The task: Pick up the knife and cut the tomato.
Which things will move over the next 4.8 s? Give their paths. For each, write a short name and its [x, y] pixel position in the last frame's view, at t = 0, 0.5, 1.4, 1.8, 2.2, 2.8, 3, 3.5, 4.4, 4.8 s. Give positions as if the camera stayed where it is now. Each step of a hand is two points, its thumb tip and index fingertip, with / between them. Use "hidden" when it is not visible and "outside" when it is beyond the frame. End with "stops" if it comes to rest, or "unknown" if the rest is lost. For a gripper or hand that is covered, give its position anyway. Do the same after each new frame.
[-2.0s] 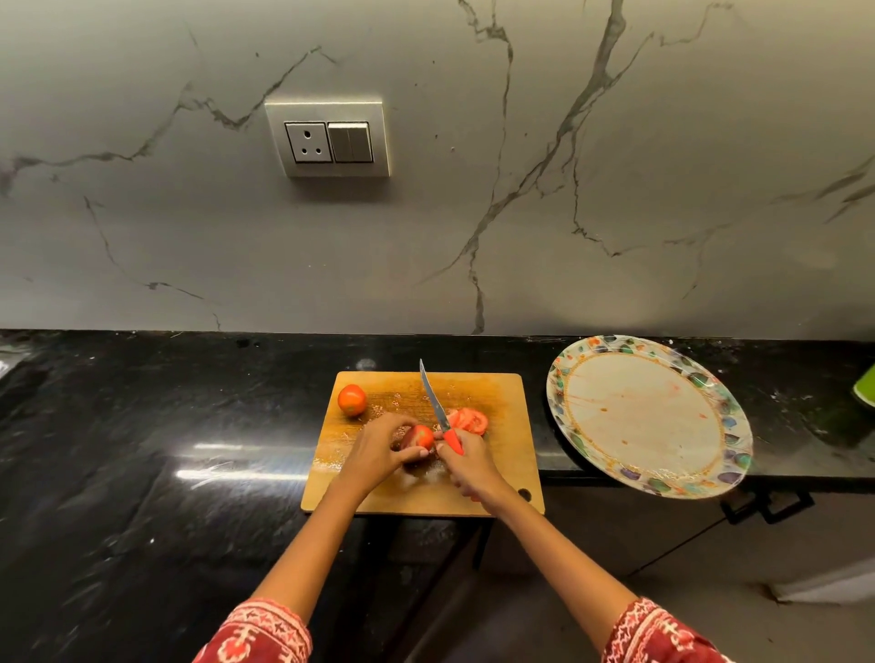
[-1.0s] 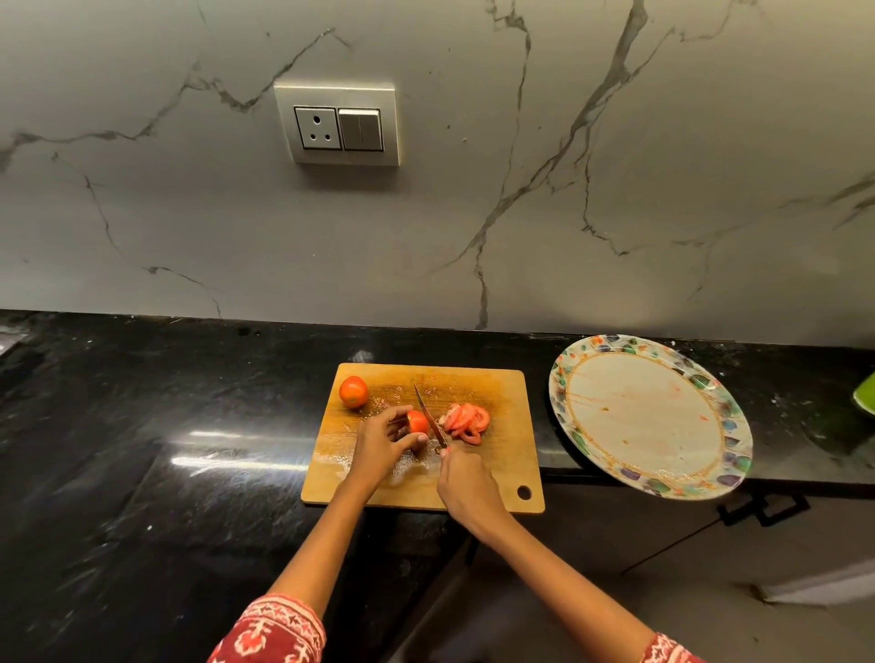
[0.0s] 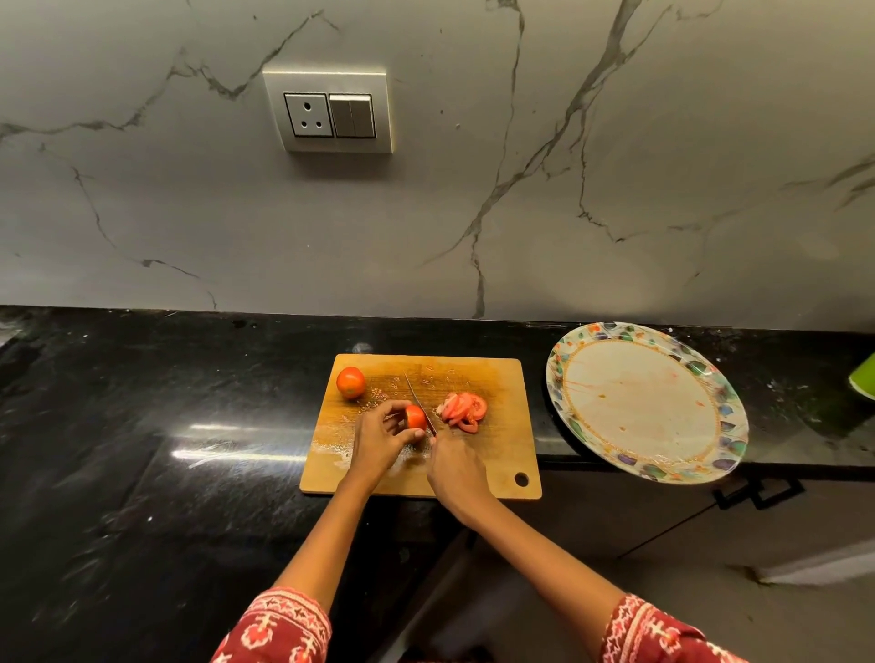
red-handled knife: [427, 417] [426, 427] [430, 443] [424, 420] [428, 407] [423, 418] stops
right hand: [437, 438]/[437, 436] [436, 450]/[438, 450] [442, 460]/[442, 464] [431, 439]/[435, 439] [435, 428]/[437, 434] [433, 434]/[434, 437] [433, 438]/[435, 436] [436, 441]/[434, 436] stops

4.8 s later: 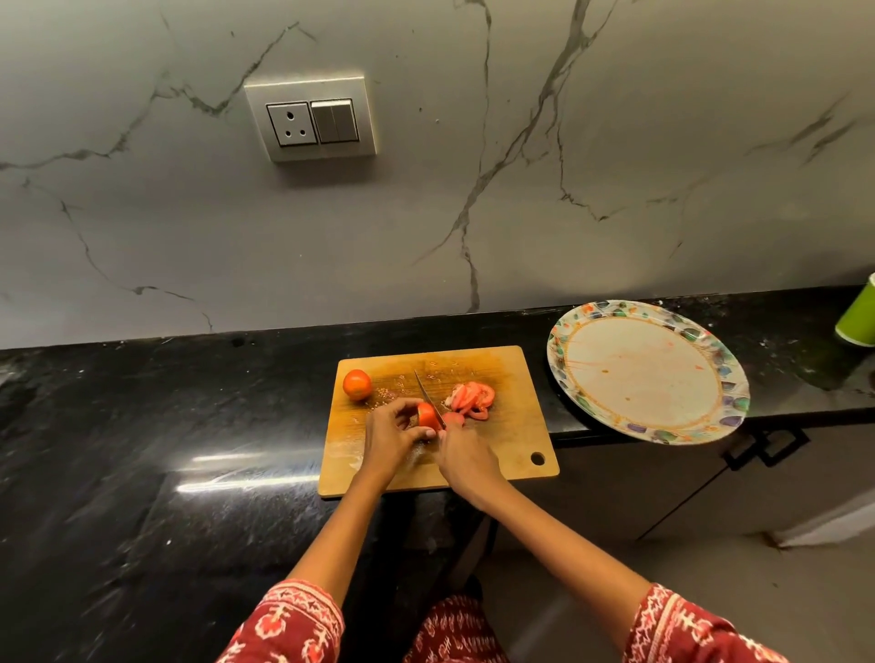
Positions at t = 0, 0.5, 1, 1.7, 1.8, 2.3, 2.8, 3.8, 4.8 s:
red-handled knife: [433, 409] [430, 409] [431, 411] [435, 420] [434, 424] [444, 444] [449, 413] [439, 415] [433, 406]
left hand: [434, 433]/[425, 404] [429, 428]/[416, 400] [424, 416]/[416, 395] [426, 419]/[418, 396] [424, 418]/[417, 396] [421, 417]/[415, 396] [430, 422]/[424, 400] stops
right hand: [443, 434]/[445, 421] [440, 428]/[444, 425] [440, 425]/[444, 420] [442, 434]/[445, 431] [447, 443]/[448, 441] [461, 469]/[463, 463] [458, 430]/[460, 429] [450, 429]/[454, 442] [439, 423]/[440, 430]

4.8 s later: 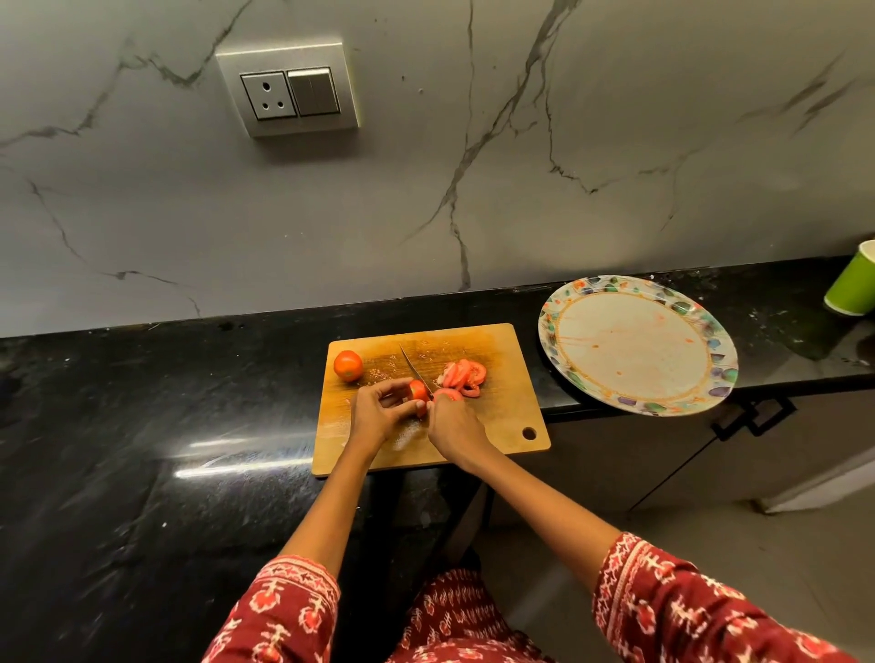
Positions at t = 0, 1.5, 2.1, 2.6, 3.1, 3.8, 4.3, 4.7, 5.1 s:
red-handled knife: [424, 384] [436, 416] [446, 409] [428, 392] [429, 393] [425, 389] [429, 387] [428, 405] [428, 398]
right hand: [430, 401]/[432, 408] [448, 434]/[451, 437] [456, 429]/[459, 441] [439, 407]/[443, 418] [439, 410]/[443, 423] [434, 408]/[438, 412] [438, 407]/[444, 411] [434, 417]/[438, 422] [434, 413]/[439, 419]

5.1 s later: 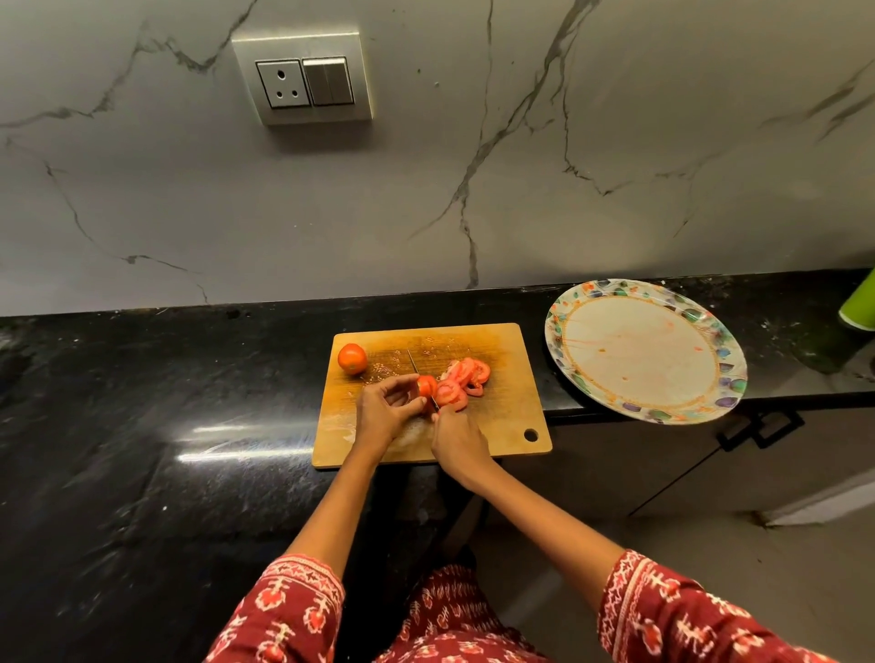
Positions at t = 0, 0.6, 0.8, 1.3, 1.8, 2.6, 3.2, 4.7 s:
red-handled knife: [431, 395] [441, 420] [442, 393] [431, 385] [431, 384] [429, 385] [425, 384] [435, 412]
right hand: [437, 410]/[441, 417] [453, 435]/[458, 438] [452, 414]/[455, 425] [441, 406]/[447, 412] [438, 399]/[443, 404] [437, 402]/[442, 406] [430, 402]/[435, 411] [444, 426]/[446, 430]

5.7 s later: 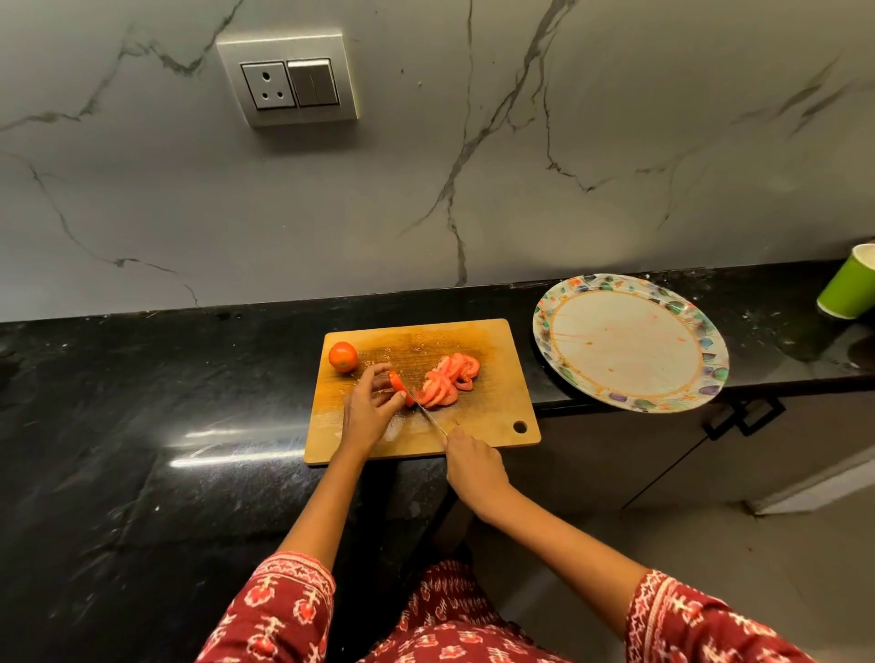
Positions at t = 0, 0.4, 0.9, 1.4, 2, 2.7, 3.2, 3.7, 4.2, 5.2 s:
red-handled knife: [431, 421] [434, 392] [449, 375] [451, 371] [415, 378] [422, 387] [419, 375] stops
red tomato: [399, 387] [403, 388] [397, 399] [397, 410] [400, 386] [409, 388] [411, 388] [407, 385] [407, 387] [409, 395]
left hand: [403, 395]/[393, 367] [415, 408]/[397, 367] [388, 398]/[381, 384] [405, 429]/[397, 384] [412, 403]/[402, 373] [418, 406]/[405, 374] [422, 405]/[409, 378] [419, 399]/[402, 372] [415, 406]/[403, 376] [401, 394]/[392, 373]
right hand: [453, 440]/[453, 438] [444, 414]/[446, 428] [456, 396]/[453, 418] [458, 395]/[453, 414] [427, 405]/[427, 424] [430, 404]/[433, 418] [425, 390]/[427, 408] [418, 389]/[421, 402] [420, 391]/[424, 409] [425, 407]/[426, 417]

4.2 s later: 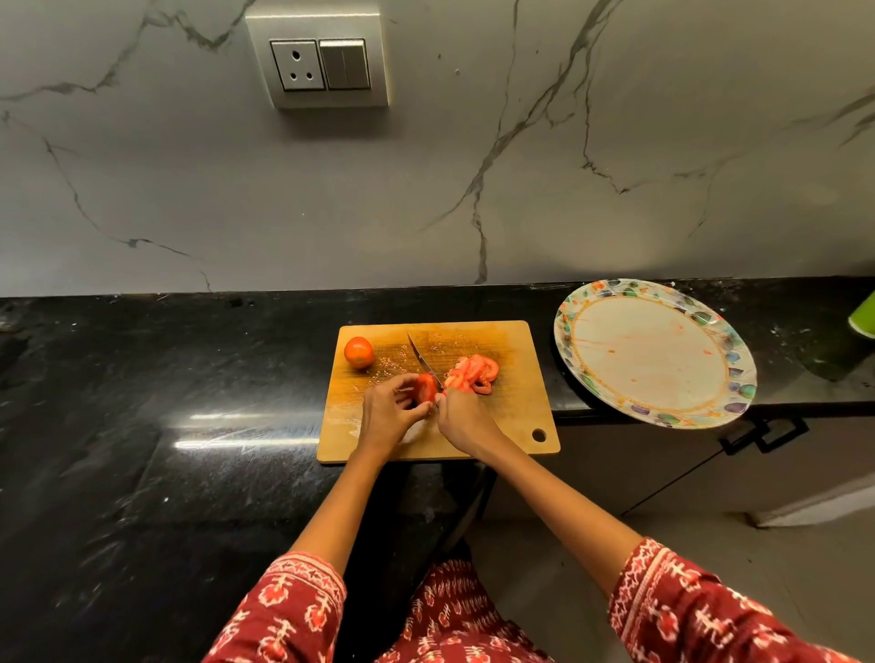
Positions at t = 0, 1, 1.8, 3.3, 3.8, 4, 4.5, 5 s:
red-handled knife: [432, 376] [434, 381] [414, 383] [413, 392] [412, 396] [415, 397] [422, 405] [421, 403]
left hand: [432, 408]/[421, 377] [419, 396]/[411, 373] [416, 390]/[414, 381] [414, 386]/[408, 381] [410, 388]/[405, 385] stops
right hand: [439, 393]/[441, 412] [444, 411]/[445, 421] [437, 416]/[433, 413] [435, 418]/[434, 418] [436, 423]/[434, 421] [441, 426]/[438, 420] [449, 435]/[442, 430] [448, 428]/[444, 420]

